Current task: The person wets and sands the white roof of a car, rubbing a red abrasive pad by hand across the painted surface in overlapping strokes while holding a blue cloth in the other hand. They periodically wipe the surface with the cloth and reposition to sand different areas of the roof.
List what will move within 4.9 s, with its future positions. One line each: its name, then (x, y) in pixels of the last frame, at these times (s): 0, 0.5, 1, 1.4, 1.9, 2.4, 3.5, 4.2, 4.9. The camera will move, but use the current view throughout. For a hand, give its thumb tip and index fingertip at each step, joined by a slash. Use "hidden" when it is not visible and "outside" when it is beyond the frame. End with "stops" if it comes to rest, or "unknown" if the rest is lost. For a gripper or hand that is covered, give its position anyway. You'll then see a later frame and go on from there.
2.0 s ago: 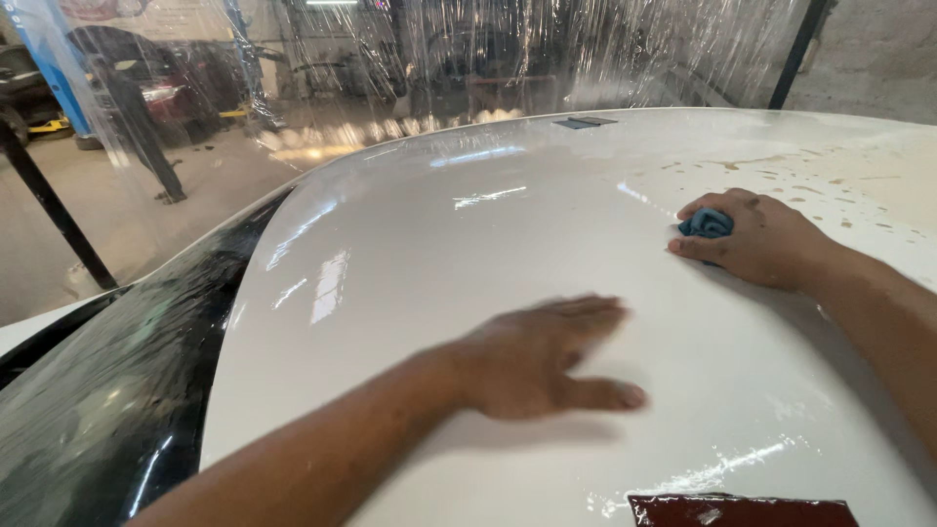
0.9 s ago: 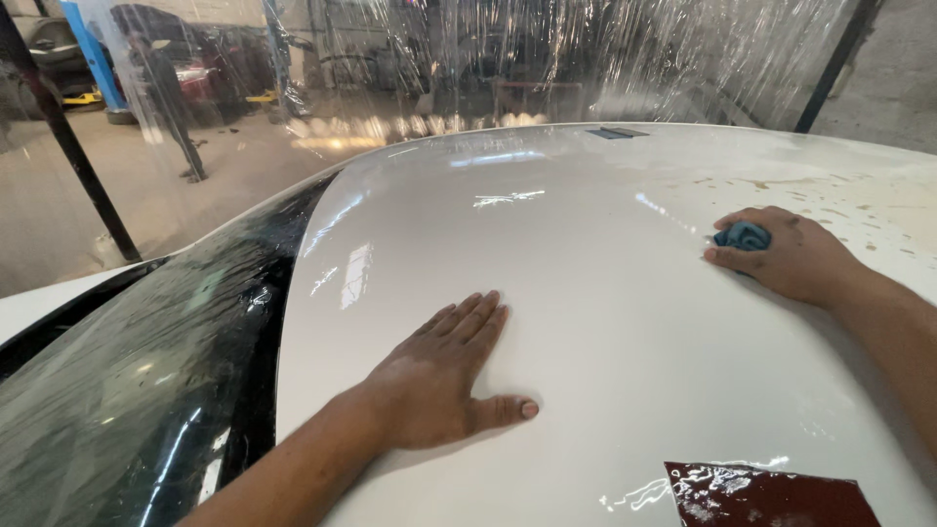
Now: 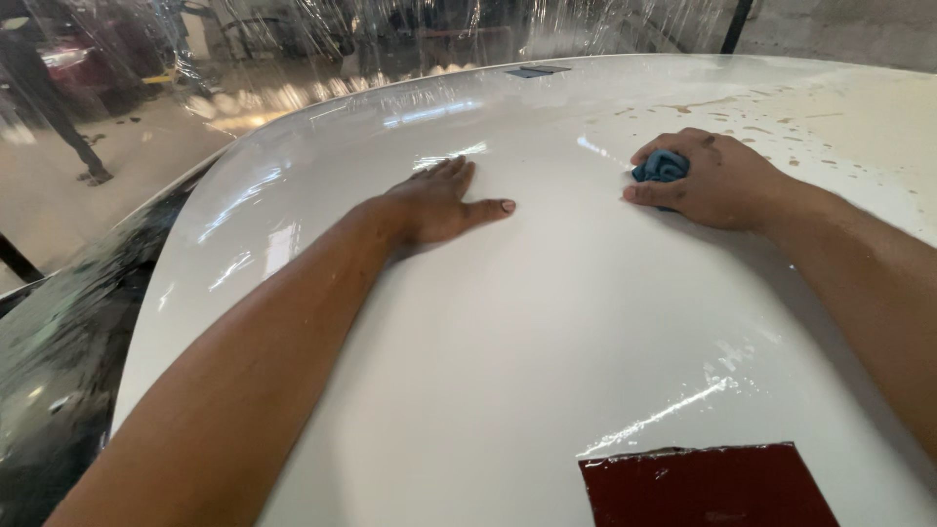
crumpled blue cloth: (660, 170) (646, 169) (649, 168) (652, 169) (618, 188) (530, 281) (557, 270) stops
dark red abrasive pad: (706, 490) (706, 490) (706, 490) (706, 490) (706, 490) (706, 490) (736, 460) (427, 344) outside
left hand: (508, 204)/(464, 163) (304, 208)/(250, 203) (589, 278)/(529, 202) (454, 268)/(408, 210) (309, 405)/(284, 309) (295, 508)/(303, 452) outside outside/(155, 455) outside/(142, 486)
right hand: (622, 197)/(639, 167) (615, 196)/(635, 167) (615, 194)/(635, 166) (620, 193)/(636, 169) (586, 221)/(599, 161) (511, 353)/(483, 202) (691, 474)/(691, 437) (401, 394)/(436, 303) outside/(340, 511)

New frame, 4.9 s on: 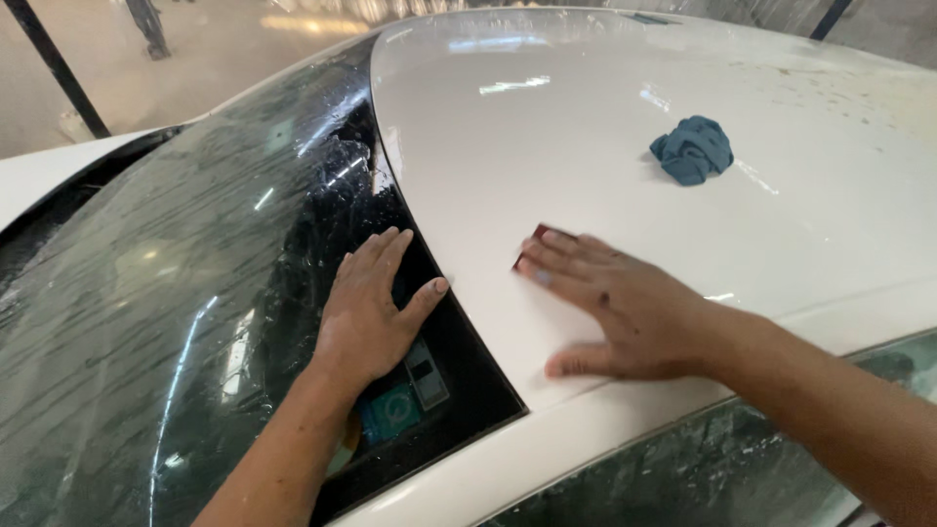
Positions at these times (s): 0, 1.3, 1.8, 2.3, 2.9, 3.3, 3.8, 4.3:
dark red abrasive pad: (556, 253) (686, 289) (672, 209) (670, 197) (668, 183) (653, 169) (632, 153) (634, 149)
left hand: (440, 285)/(401, 233) (442, 313)/(404, 244) (434, 311)/(404, 246) stops
right hand: (553, 365)/(532, 266) (676, 326)/(665, 316) (652, 262)/(643, 208) (677, 236)/(705, 176) (598, 250)/(635, 181) (609, 199)/(636, 152) (586, 181)/(618, 134) (577, 186)/(614, 138)

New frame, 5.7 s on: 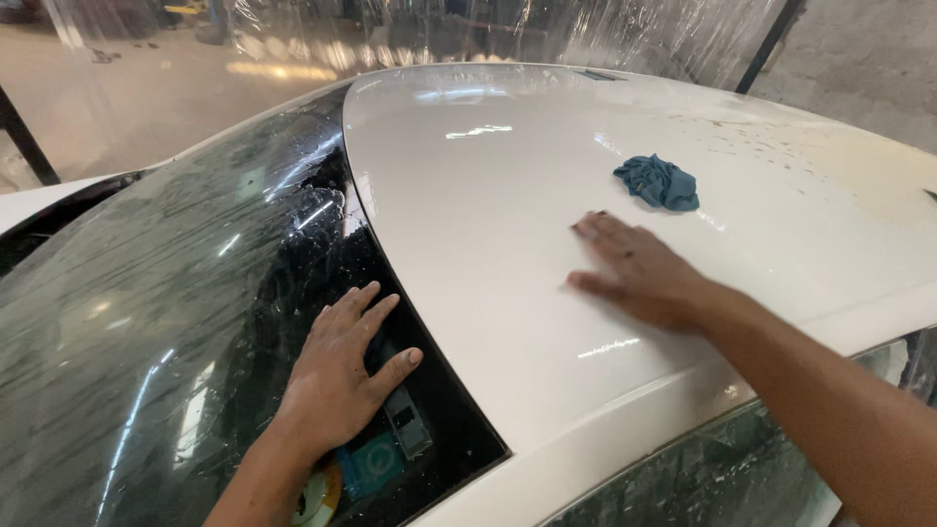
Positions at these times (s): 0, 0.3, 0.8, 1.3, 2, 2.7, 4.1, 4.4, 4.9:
crumpled blue cloth: (657, 183) (657, 183) (657, 183) (657, 183) (657, 183) (641, 176) (645, 167) (617, 166) (617, 167)
dark red abrasive pad: (589, 230) (509, 329) (478, 320) (489, 334) (540, 339) (555, 275) (444, 167) (592, 248) (584, 273)
left hand: (416, 355)/(390, 295) (417, 354)/(390, 295) (416, 355)/(391, 298) (418, 361)/(391, 298) (538, 396)/(545, 316) (592, 356)/(559, 265) (498, 189)/(446, 158) (612, 328)/(587, 245) (603, 355)/(575, 262)
right hand: (569, 277)/(579, 224) (499, 417)/(483, 326) (454, 421)/(441, 320) (471, 438)/(451, 338) (562, 245)/(554, 227) (622, 184)/(647, 162) (622, 184)/(634, 175) (598, 183)/(604, 164) (597, 182)/(601, 164)

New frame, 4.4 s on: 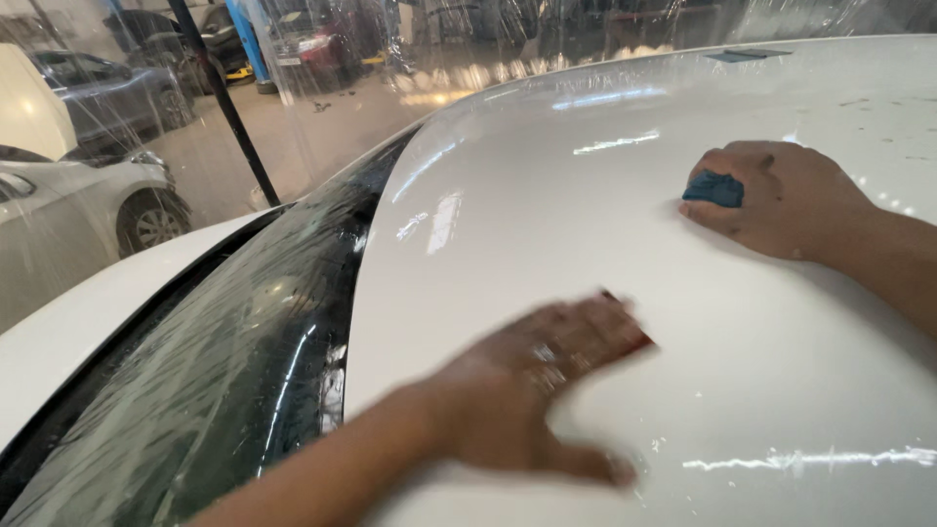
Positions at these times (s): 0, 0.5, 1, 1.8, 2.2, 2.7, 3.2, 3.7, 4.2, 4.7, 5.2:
crumpled blue cloth: (713, 189) (711, 191) (712, 191) (712, 189) (713, 191) (830, 157) (811, 163) (804, 163) (792, 161) (793, 159) (849, 169)
dark red abrasive pad: (618, 324) (598, 360) (578, 396) (449, 222) (454, 244) (491, 231) (531, 219) (606, 312) (439, 427) (716, 498) (644, 518)
left hand: (624, 456)/(621, 315) (599, 498)/(595, 340) (560, 526)/(574, 373) (506, 265)/(453, 209) (484, 300)/(463, 230) (534, 299)/(512, 224) (572, 292)/(553, 216) (611, 455)/(623, 311) (433, 523)/(436, 403) outside/(800, 474) (453, 343)/(422, 269)
right hand: (689, 212)/(707, 183) (685, 211)/(701, 183) (687, 207)/(703, 180) (685, 212)/(697, 188) (689, 213)/(700, 188) (810, 182)/(845, 148) (793, 186)/(824, 143) (789, 185)/(817, 144) (777, 182)/(797, 150) (776, 180)/(803, 139) outside

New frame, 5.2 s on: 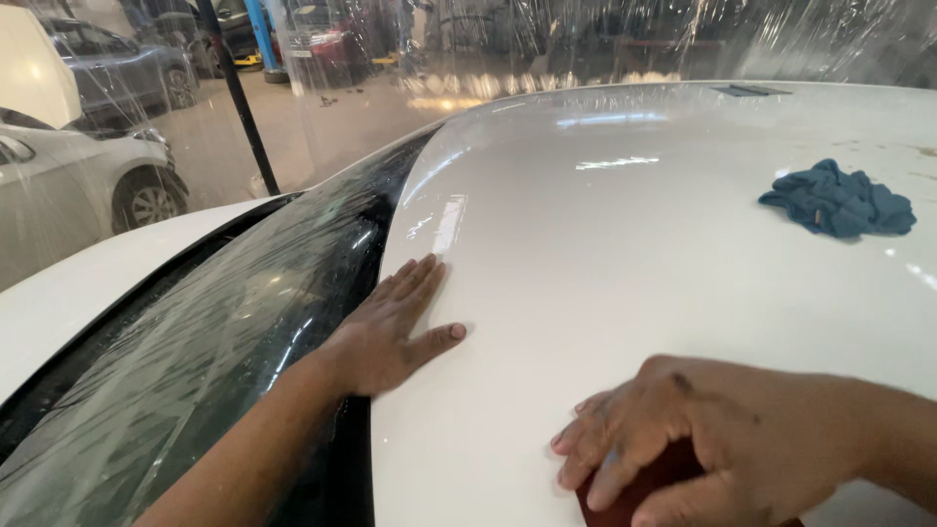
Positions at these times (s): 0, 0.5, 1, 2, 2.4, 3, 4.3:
dark red abrasive pad: (644, 480) (661, 367) (671, 299) (530, 244) (506, 273) (517, 226) (528, 231)
left hand: (469, 329)/(440, 261) (604, 333)/(588, 252) (431, 346)/(419, 280) (436, 351)/(414, 280) (440, 356)/(412, 281) (436, 355)/(410, 282) (429, 354)/(408, 284)
right hand: (641, 521)/(615, 522) (623, 480)/(580, 483) (621, 288)/(608, 255) (522, 288)/(537, 239) (511, 329)/(524, 265) (505, 270)/(525, 219) (515, 272)/(535, 216)

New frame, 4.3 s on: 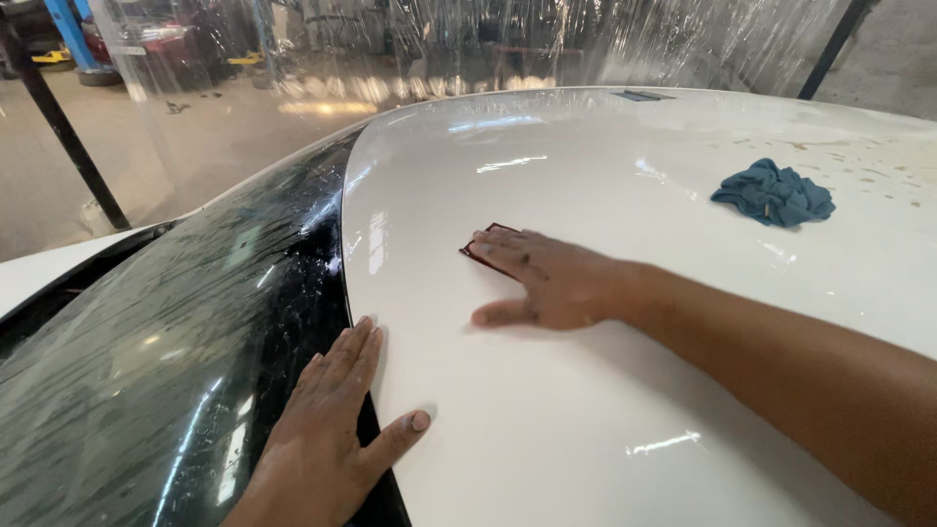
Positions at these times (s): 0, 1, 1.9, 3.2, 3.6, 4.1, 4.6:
dark red abrasive pad: (495, 249) (536, 204) (538, 191) (536, 256) (544, 231) (601, 184) (530, 207)
right hand: (494, 297)/(495, 231) (503, 246)/(523, 198) (468, 243)/(513, 197) (553, 242)/(563, 247) (533, 240)/(564, 238) (529, 225)/(575, 184) (503, 264)/(534, 209)

